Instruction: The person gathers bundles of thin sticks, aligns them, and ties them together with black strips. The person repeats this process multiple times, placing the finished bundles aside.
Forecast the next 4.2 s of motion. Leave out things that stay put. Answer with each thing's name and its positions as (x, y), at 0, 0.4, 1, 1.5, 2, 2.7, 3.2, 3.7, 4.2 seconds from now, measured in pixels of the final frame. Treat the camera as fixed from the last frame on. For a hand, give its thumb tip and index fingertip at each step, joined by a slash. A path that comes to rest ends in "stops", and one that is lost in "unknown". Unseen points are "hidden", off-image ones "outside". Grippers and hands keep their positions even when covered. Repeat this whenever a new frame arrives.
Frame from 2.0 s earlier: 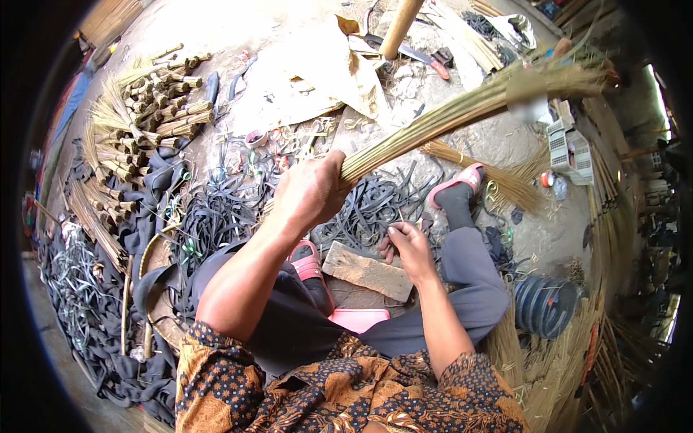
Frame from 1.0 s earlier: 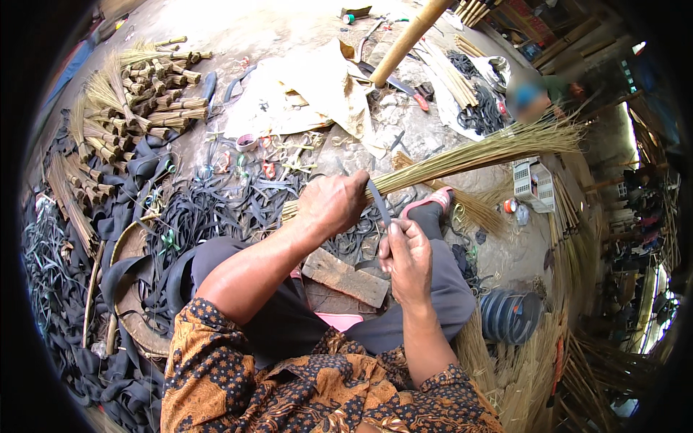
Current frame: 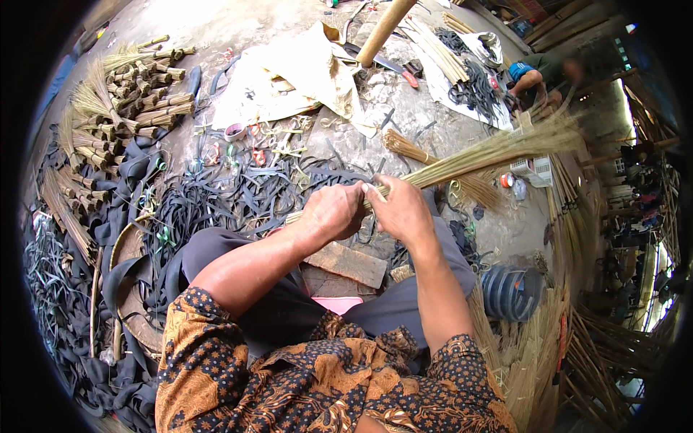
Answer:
bundle of thin sticks: (435, 173) (409, 173) (430, 158) (431, 173) (414, 170) (438, 162) (454, 144) (452, 184) (420, 192)
black rubber strip: (374, 186) (367, 191) (378, 203) (371, 202) (366, 199) (379, 194) (389, 203) (381, 207) (379, 206)
left hand: (360, 208)/(353, 198) (358, 199)/(353, 187) (367, 215)/(361, 207) (369, 217)/(351, 210) (351, 204)/(345, 190) (369, 204)/(356, 186) (393, 192)/(381, 205) (382, 220)/(368, 207) (376, 217)/(368, 200)
right hand: (371, 188)/(380, 184) (379, 195)/(368, 197) (398, 240)/(395, 242) (396, 210)/(395, 204) (372, 208)/(368, 204) (389, 209)/(381, 211) (410, 245)/(407, 249) (406, 208)/(410, 191) (385, 214)/(394, 214)

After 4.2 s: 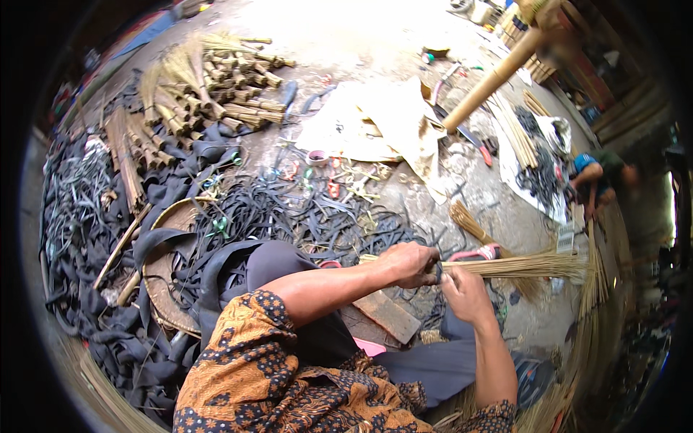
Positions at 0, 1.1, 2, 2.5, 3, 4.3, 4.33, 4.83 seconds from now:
bundle of thin sticks: (476, 267) (500, 225) (471, 211) (386, 212) (393, 155) hidden hidden hidden
black rubber strip: (439, 271) (451, 251) (443, 309) hidden hidden hidden hidden hidden
left hand: (432, 280)/(430, 263) (453, 259)/(443, 241) (497, 240)/(492, 240) (398, 279)/(383, 285) (402, 255)/(398, 236) (429, 188)/(422, 185) (429, 189)/(423, 186) (420, 189)/(411, 186)
right hand: (443, 279)/(450, 281) (461, 264)/(470, 260) (409, 336)/(403, 328) (429, 306)/(423, 302) (416, 314)/(416, 312) outside outside outside

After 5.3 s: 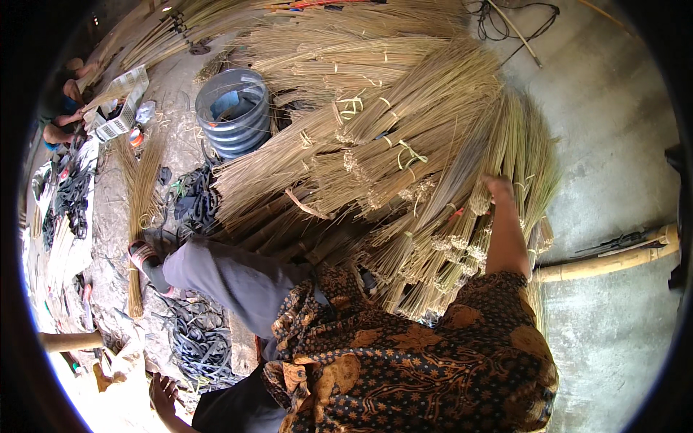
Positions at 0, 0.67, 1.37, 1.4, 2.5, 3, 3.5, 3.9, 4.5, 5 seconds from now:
greenish bundle of thin sticks: (499, 152) (431, 117) (130, 315) (130, 315) (133, 212) hidden (139, 345) (176, 328) (183, 328) (181, 338)
left hand: (152, 374)/(157, 373) (139, 351)/(142, 346) (72, 291)/(81, 288) (70, 291)/(80, 292) (181, 324)/(167, 314) outside (197, 353)/(202, 354) (227, 322)/(233, 323) (222, 330)/(226, 326) (224, 334)/(227, 331)
right hand: (482, 176)/(492, 179) (388, 150)/(387, 144) (221, 334)/(202, 299) (219, 334)/(202, 302) (117, 234)/(124, 204) (274, 122)/(268, 127) (198, 336)/(209, 336) (210, 335)/(220, 330) (213, 326)/(217, 323) (218, 329)/(223, 321)

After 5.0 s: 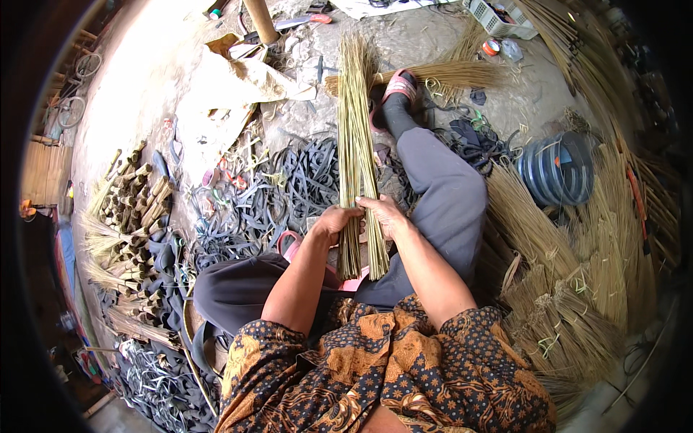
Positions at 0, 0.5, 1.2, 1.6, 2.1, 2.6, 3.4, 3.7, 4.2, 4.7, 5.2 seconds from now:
greenish bundle of thin sticks: (348, 162) (347, 161) (332, 119) (363, 109) (406, 123) (350, 135) (390, 137) (396, 138) (382, 140) (400, 136) (435, 125)
slim bunch of thin sticks: (367, 168) (372, 167) (506, 152) (487, 146) stops
left hand: (362, 210)/(364, 212) (359, 208)/(362, 212) (350, 187)/(345, 194) (371, 203)/(362, 207) (391, 202)/(386, 185) (375, 201)/(371, 176) (395, 202)/(393, 177) (397, 205)/(399, 181) (398, 202)/(396, 179) (399, 207)/(395, 197) (415, 218)/(406, 212)
right hand: (360, 198)/(365, 200) (365, 197)/(364, 200) (496, 192)/(502, 192) (493, 174)/(521, 163) (360, 152)/(350, 144) (330, 190)/(325, 181) (354, 186)/(351, 177) (361, 184)/(359, 173) (364, 185)/(360, 173) (370, 176)/(367, 172) (391, 155)/(381, 145)

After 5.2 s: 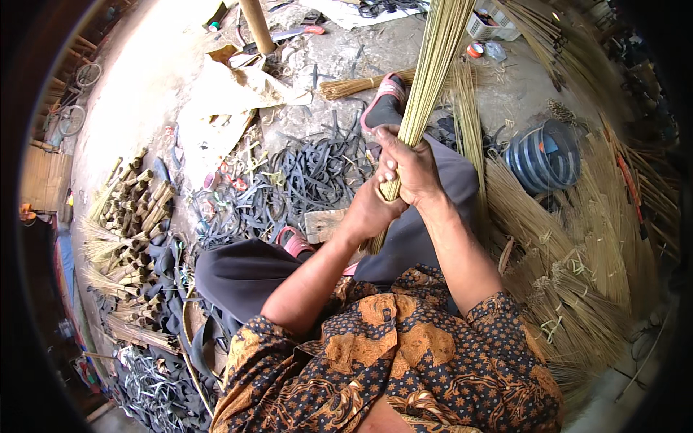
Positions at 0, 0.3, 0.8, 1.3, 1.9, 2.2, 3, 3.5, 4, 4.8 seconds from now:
greenish bundle of thin sticks: (418, 110) (408, 112) (357, 125) (354, 132) (339, 133) (305, 121) (431, 110) (405, 89) (294, 82) (282, 79)
small bunch of a few thin sticks: hidden hidden hidden (375, 134) (424, 140) (512, 162) hidden hidden hidden hidden
left hand: (406, 199)/(398, 195) (400, 208)/(393, 205) (384, 196)/(380, 197) (380, 188)/(381, 193) (366, 187)/(364, 197) (340, 176)/(336, 186) (411, 209)/(399, 197) (386, 201)/(373, 188) (292, 140)/(276, 142) (270, 145)/(255, 148)
right hand: (380, 135)/(371, 129) (377, 132)/(374, 135) (371, 173)/(369, 173) (376, 170)/(370, 177) (421, 154)/(414, 159) (503, 182)/(498, 185) (397, 111)/(391, 114) (364, 102)/(358, 109) (353, 115)/(349, 122) (353, 173)/(356, 172)

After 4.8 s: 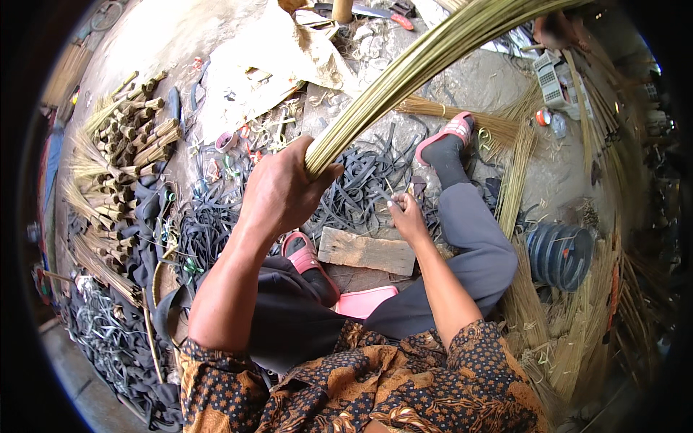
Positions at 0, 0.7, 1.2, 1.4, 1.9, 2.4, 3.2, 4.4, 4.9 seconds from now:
greenish bundle of thin sticks: (384, 92) (448, 135) (440, 142) (440, 142) (460, 157) (489, 268) (448, 166) (441, 149) (475, 175)
black rubber strip: hidden (357, 206) (368, 198) (367, 201) (385, 209) (401, 276) (374, 211) (364, 209) (394, 218)
left hand: (337, 171)/(314, 163) (353, 199)/(344, 186) (354, 194)/(339, 173) (355, 196)/(343, 169) (374, 231)/(367, 212) (401, 329)/(405, 313) (372, 212)/(368, 197) (363, 195)/(358, 185) (395, 269)/(385, 257)
right hand: (391, 203)/(392, 201) (391, 224)/(365, 203) (385, 212)/(377, 219) (382, 209)/(375, 216) (408, 254)/(407, 249) (399, 254)/(399, 241) (368, 211)/(373, 227) (371, 241)/(372, 245) (420, 240)/(423, 237)

